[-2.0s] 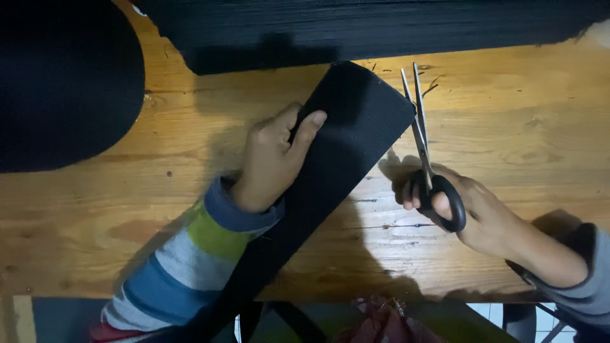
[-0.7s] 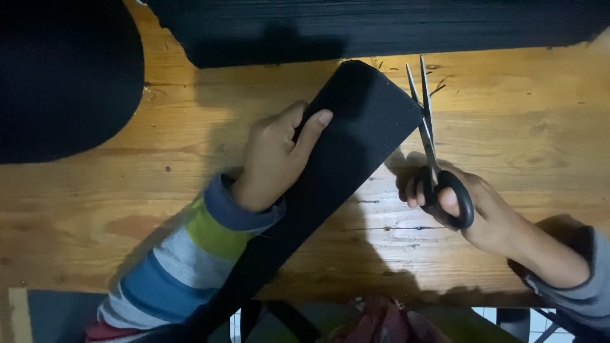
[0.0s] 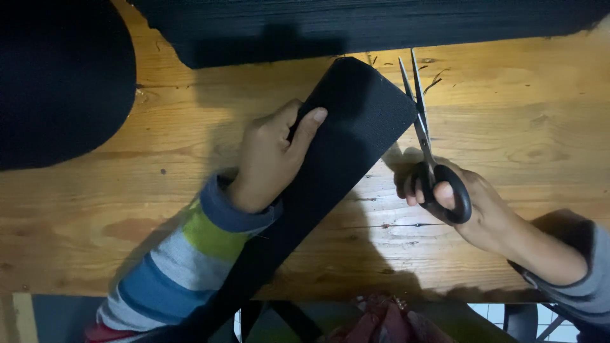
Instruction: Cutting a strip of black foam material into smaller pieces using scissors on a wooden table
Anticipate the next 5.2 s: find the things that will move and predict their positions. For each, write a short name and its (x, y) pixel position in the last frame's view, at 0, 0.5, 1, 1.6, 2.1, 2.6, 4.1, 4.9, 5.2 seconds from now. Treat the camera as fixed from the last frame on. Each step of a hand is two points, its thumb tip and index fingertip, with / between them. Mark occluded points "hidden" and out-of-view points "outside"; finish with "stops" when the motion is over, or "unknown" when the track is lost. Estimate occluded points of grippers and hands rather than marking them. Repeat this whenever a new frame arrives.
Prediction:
right hand: (442, 187)/(422, 202) (436, 188)/(419, 202) (429, 187)/(429, 203) (438, 189)/(416, 204) (442, 192)/(424, 204) (438, 183)/(432, 197) (438, 193)/(420, 207) stops

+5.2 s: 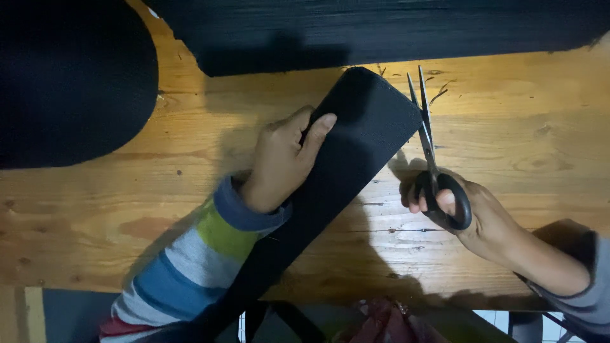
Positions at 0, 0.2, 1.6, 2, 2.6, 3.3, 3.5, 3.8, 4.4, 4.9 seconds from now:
black-handled scissors: (432, 168) (432, 168) (434, 168) (432, 166) (432, 175) (432, 168) (430, 169) (432, 169) (434, 171) (452, 164)
right hand: (442, 194)/(423, 211) (442, 195)/(423, 212) (444, 196)/(425, 212) (433, 196)/(441, 210) (446, 202)/(421, 213) (445, 194)/(421, 210) (445, 198)/(422, 210) (440, 196)/(422, 210) (437, 198)/(422, 210) (459, 194)/(437, 208)

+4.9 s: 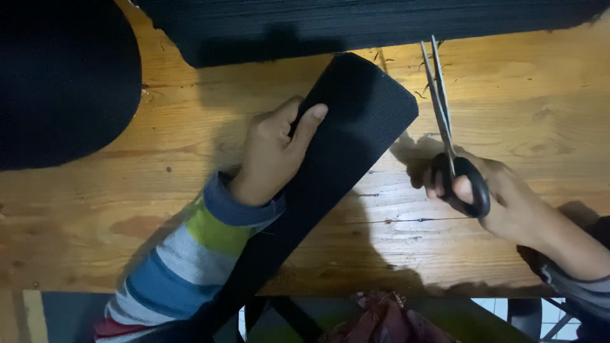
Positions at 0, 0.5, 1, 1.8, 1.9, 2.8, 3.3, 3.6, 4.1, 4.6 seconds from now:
black-handled scissors: (450, 152) (436, 157) (428, 161) (428, 157) (428, 157) (441, 156) (449, 153) (443, 154) stops
right hand: (458, 182)/(436, 197) (452, 185)/(422, 201) (440, 188)/(417, 203) (423, 191)/(437, 183) (423, 190)/(439, 181) (441, 193)/(435, 184) (458, 188)/(439, 186) (449, 190)/(433, 189) (448, 192)/(428, 193) (450, 186)/(425, 190)

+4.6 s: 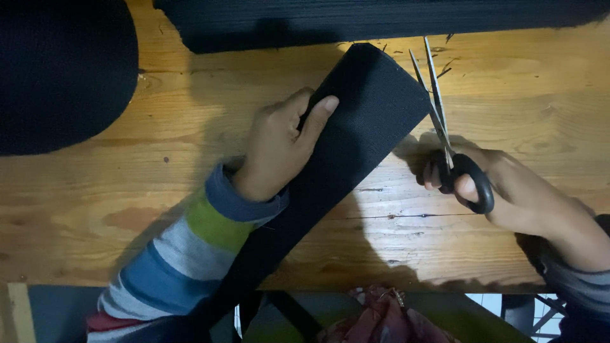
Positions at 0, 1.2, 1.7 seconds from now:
right hand: (461, 181)/(430, 186) (454, 178)/(427, 184) (434, 176)/(433, 184)

